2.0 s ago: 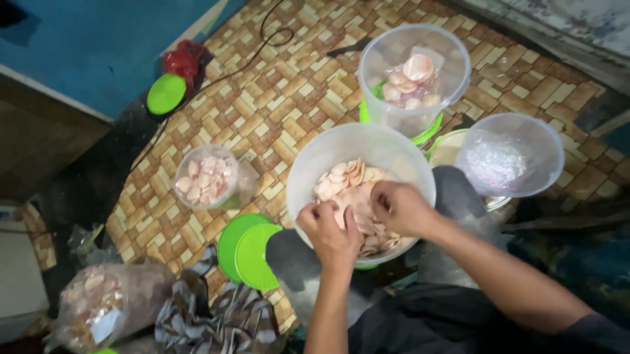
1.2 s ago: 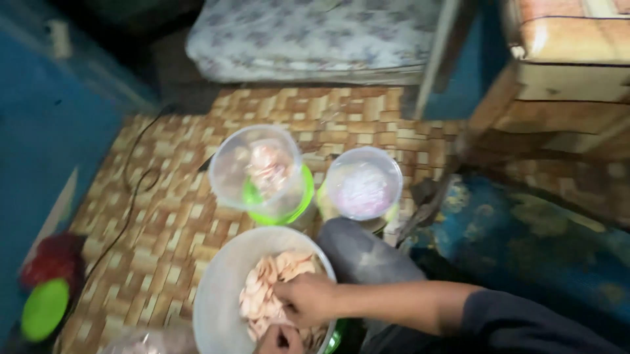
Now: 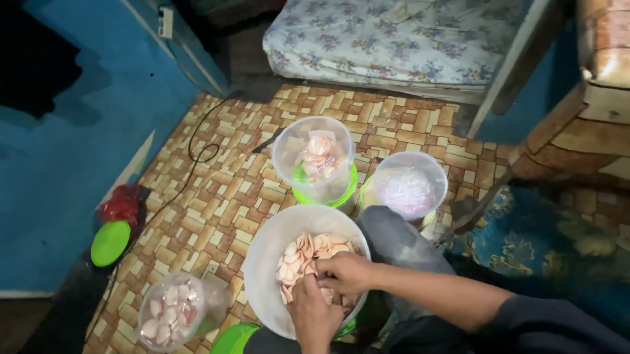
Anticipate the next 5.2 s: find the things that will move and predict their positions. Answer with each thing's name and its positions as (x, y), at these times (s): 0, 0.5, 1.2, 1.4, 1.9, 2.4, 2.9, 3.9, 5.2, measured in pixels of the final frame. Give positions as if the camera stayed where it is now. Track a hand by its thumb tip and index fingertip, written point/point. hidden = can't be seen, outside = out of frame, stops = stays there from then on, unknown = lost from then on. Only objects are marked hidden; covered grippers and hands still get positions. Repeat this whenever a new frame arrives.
small clear plastic bag: (324, 287) (298, 293) (285, 292) (287, 288) (287, 286) (286, 293) (281, 294) (285, 294) (274, 303)
stack of round pink crackers: hidden hidden hidden hidden hidden hidden hidden (289, 263) (270, 291)
left hand: (333, 296)/(317, 286) (306, 286)/(289, 294) (299, 284)/(275, 296) (303, 281)/(275, 292) (299, 287)/(273, 290) (297, 292)/(277, 296) (295, 285)/(268, 294) (297, 287)/(271, 292) (258, 295)/(260, 292)
right hand: (320, 285)/(329, 278) (317, 261)/(304, 252) (339, 263)/(333, 266) (335, 270)/(329, 271) (294, 259)/(289, 251) (287, 287)/(282, 283) (289, 244)/(285, 243) (296, 260)/(292, 249) (280, 286)/(275, 281)

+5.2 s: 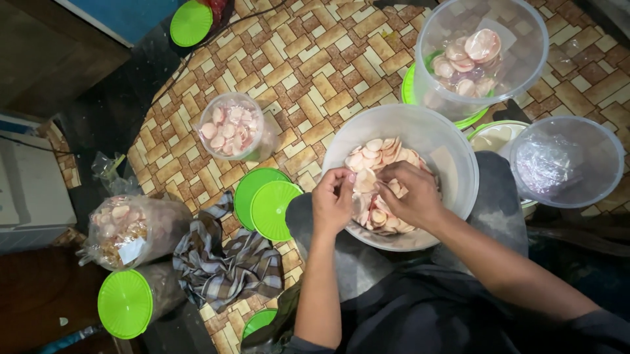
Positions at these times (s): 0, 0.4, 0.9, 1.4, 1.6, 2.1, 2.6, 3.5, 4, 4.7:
small clear plastic bag: (362, 194) (366, 193) (377, 190) (377, 186) (363, 178) (353, 173) (356, 172) (369, 183) stops
stack of round pink crackers: (365, 181) (371, 183) (379, 186) (378, 185) (358, 179) (349, 178) (352, 178) (362, 186) (363, 190) (367, 186)
long pale yellow cracker: hidden hidden hidden hidden hidden hidden (395, 162) (396, 163) (387, 173) (386, 176)
left hand: (349, 176)/(352, 175) (356, 174)/(358, 174) (369, 171)/(371, 173) (369, 168)/(372, 168) (363, 175)/(355, 166) (351, 177)/(337, 164) (352, 179)/(340, 163) (366, 183)/(360, 169) (382, 192)/(370, 171) (384, 191)/(371, 168)
right hand: (378, 183)/(379, 177) (379, 191)/(382, 174) (389, 194)/(383, 176) (389, 174)/(384, 176) (389, 160)/(384, 143) (425, 191)/(407, 181) (407, 163)/(394, 142) (407, 164)/(405, 139) (399, 174)/(398, 151) (398, 176)/(394, 155)

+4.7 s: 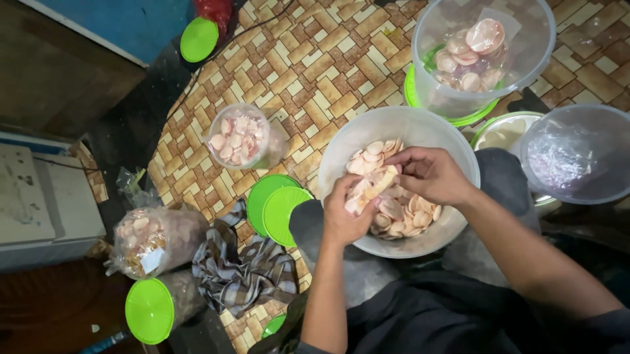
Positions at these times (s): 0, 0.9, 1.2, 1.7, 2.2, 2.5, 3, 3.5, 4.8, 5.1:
small clear plastic bag: (365, 193) (365, 194) (369, 192) (372, 193) (369, 188) (369, 191) (370, 193) (369, 198) (382, 201) (380, 206)
long pale yellow cracker: (380, 184) (366, 200) (361, 201) (358, 202) hidden hidden hidden hidden hidden hidden
left hand: (376, 199)/(361, 177) (375, 201)/(359, 173) (366, 206)/(357, 178) (371, 201)/(366, 181) (367, 197)/(354, 179) (370, 200)/(358, 182) (365, 196)/(361, 181) (366, 201)/(357, 184) (371, 202)/(373, 188) (379, 208)/(373, 190)
right hand: (392, 183)/(387, 161) (382, 207)/(381, 181) (380, 199)/(378, 184) (376, 197)/(372, 187) (380, 192)/(385, 173) (381, 191)/(384, 174) (384, 191)/(382, 183) (376, 198)/(376, 190) (388, 195)/(395, 190) (382, 202)/(387, 200)

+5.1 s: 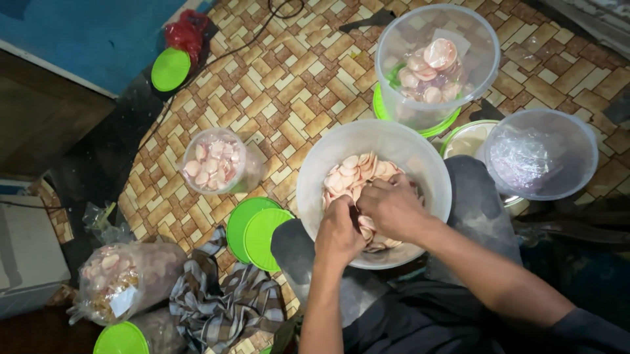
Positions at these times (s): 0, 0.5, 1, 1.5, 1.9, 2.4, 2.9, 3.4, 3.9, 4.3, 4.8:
small clear plastic bag: (361, 218) (361, 219) (459, 50) stops
small clear plastic bag: hidden hidden hidden hidden hidden (527, 136) (385, 202) (366, 205) (358, 202) (343, 205) (324, 205)
left hand: (360, 219)/(352, 201) (356, 217)/(353, 202) (352, 210)/(351, 191) (353, 207)/(350, 197) (355, 206)/(353, 198) (358, 207)/(358, 196) (397, 208)/(385, 185) (375, 205)/(363, 204) (353, 209)/(350, 212) (356, 213)/(338, 185) (342, 203)/(313, 191)
right hand: (363, 212)/(367, 210) (367, 213)/(372, 211) (502, 84)/(504, 51) (522, 172)/(532, 140) (536, 163)/(536, 144) (543, 130)/(548, 127) (398, 211)/(397, 183) (376, 205)/(376, 199) (372, 202)/(376, 195) (347, 203)/(344, 197) (372, 202)/(365, 201)

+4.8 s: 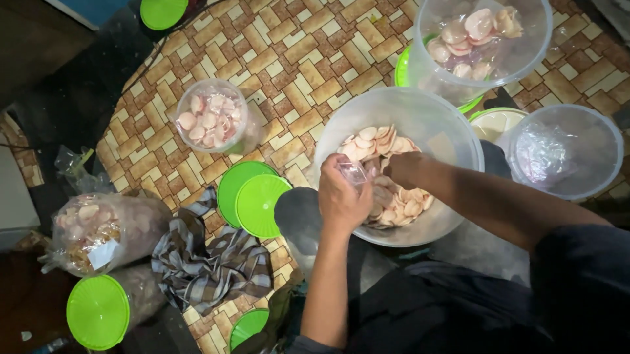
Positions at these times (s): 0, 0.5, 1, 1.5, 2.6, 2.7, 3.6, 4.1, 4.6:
small clear plastic bag: (352, 173) (362, 171) (361, 172) (364, 163) (360, 172) (360, 175) (364, 181) stops
stack of round pink crackers: hidden hidden (396, 151) (388, 156) (369, 175) (366, 178) (368, 184) (369, 181) hidden
left hand: (372, 173)/(342, 157) (376, 173)/(345, 156) (371, 174)/(346, 155) (369, 177)/(358, 158) (368, 183)/(347, 168) (370, 183)/(348, 166) (377, 189)/(354, 169) (375, 189)/(342, 154) (365, 181)/(346, 151)
right hand: (392, 177)/(382, 175) (395, 181)/(387, 177) (391, 159)/(387, 147) (375, 167)/(383, 159) (379, 176)/(372, 156) (378, 180)/(374, 164) (360, 200)/(360, 183) (385, 187)/(383, 170) (386, 178)/(383, 174)

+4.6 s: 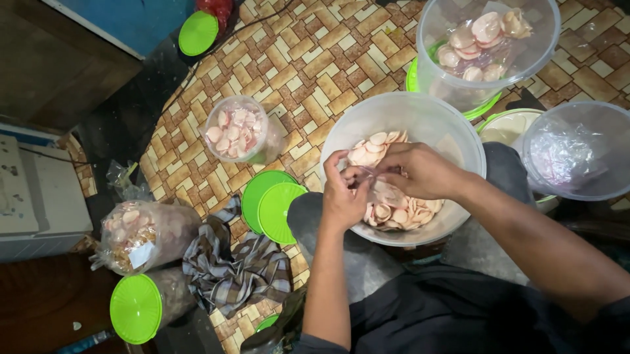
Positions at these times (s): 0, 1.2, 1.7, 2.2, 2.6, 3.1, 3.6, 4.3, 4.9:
small clear plastic bag: (369, 182) (367, 184) (368, 187) (375, 192) (382, 191) (480, 58) stops
small clear plastic bag: hidden hidden hidden hidden hidden hidden hidden (462, 173) (430, 185)
left hand: (365, 183)/(345, 154) (366, 178)/(355, 155) (364, 180)/(353, 168) (363, 181)/(358, 176) (373, 179)/(359, 173) (376, 176)/(365, 160) (377, 177)/(369, 166) (441, 197)/(411, 155) (407, 182)/(394, 169)
right hand: (382, 179)/(380, 175) (380, 177)/(379, 162) (379, 181)/(376, 164) (386, 184)/(383, 178) (401, 175)/(395, 173) (623, 66)/(608, 61) (530, 174)/(554, 178) (476, 180)/(473, 137) (458, 182)/(461, 151)

